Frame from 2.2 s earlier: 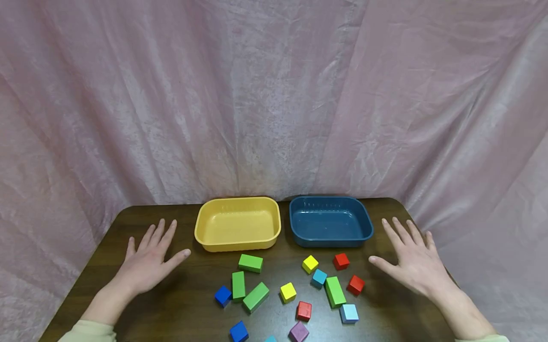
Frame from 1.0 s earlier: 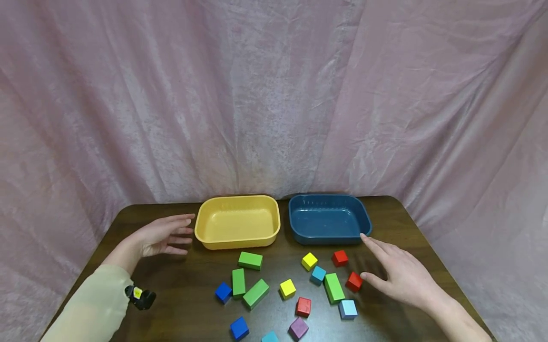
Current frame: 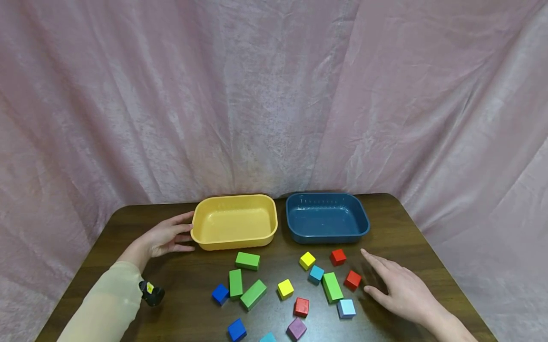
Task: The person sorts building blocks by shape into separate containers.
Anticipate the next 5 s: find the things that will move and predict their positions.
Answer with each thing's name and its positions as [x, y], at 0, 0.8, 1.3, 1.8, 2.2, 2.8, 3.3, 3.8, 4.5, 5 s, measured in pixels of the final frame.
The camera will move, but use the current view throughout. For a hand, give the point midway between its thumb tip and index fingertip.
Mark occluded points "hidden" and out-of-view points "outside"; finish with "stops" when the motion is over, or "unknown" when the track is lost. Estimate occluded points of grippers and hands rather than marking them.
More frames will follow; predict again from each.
right hand: [359, 268] [361, 269] [360, 268] [360, 269] [359, 271] [355, 275] [355, 275] [353, 274] [352, 281] [354, 283]

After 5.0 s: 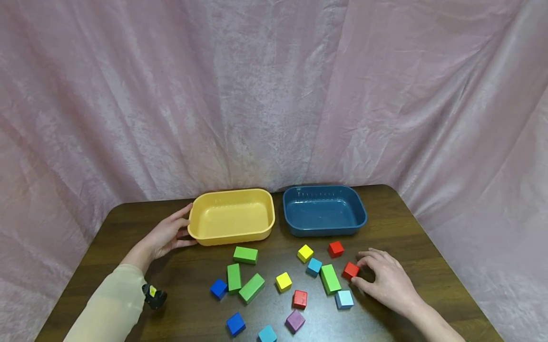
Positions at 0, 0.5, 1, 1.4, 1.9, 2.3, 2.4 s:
red cube block: [350, 272] [351, 270] [354, 255] [341, 243] [324, 232] [316, 216] [314, 212]
right hand: [351, 275] [352, 272] [354, 259] [342, 246] [326, 234] [317, 217] [315, 214]

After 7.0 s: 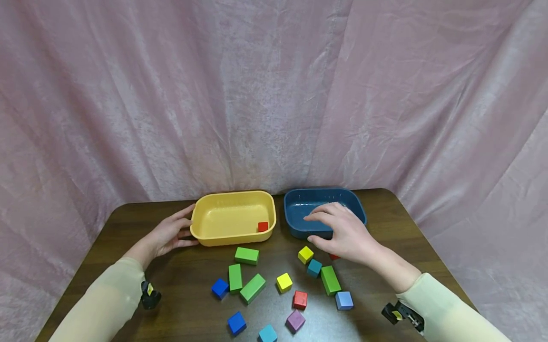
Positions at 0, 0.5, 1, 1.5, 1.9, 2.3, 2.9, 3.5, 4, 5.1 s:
right hand: [304, 230] [311, 246] [320, 259] [333, 269] [344, 280] [345, 290] [344, 299] stops

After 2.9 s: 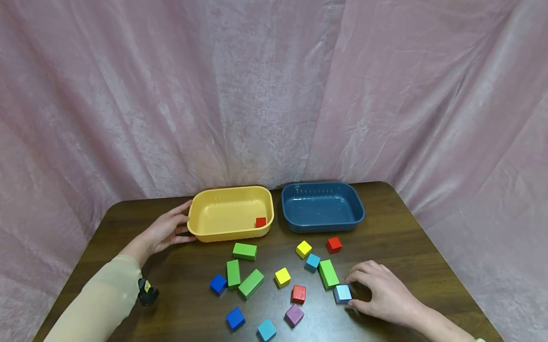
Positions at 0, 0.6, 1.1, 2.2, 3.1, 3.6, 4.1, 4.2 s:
pale blue cube block: [342, 294] [342, 294] [342, 294] [342, 293] [342, 282] [339, 267] [334, 250] [332, 243]
right hand: [342, 294] [343, 294] [343, 294] [343, 293] [344, 282] [342, 267] [338, 249] [335, 243]

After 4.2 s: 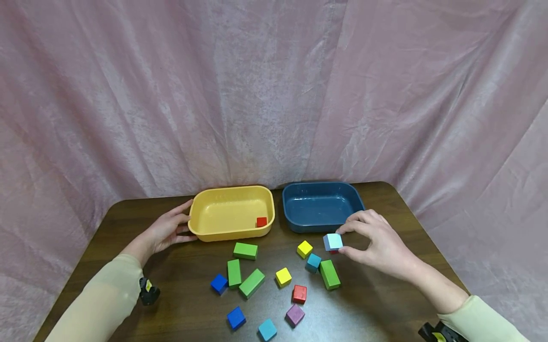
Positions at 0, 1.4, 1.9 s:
pale blue cube block: [333, 242] [289, 200] [279, 195]
right hand: [336, 243] [291, 201] [282, 196]

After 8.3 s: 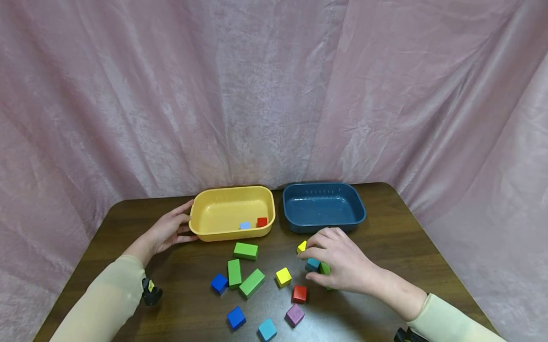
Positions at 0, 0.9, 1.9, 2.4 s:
right hand: [300, 266] [297, 297] [296, 310] [296, 311]

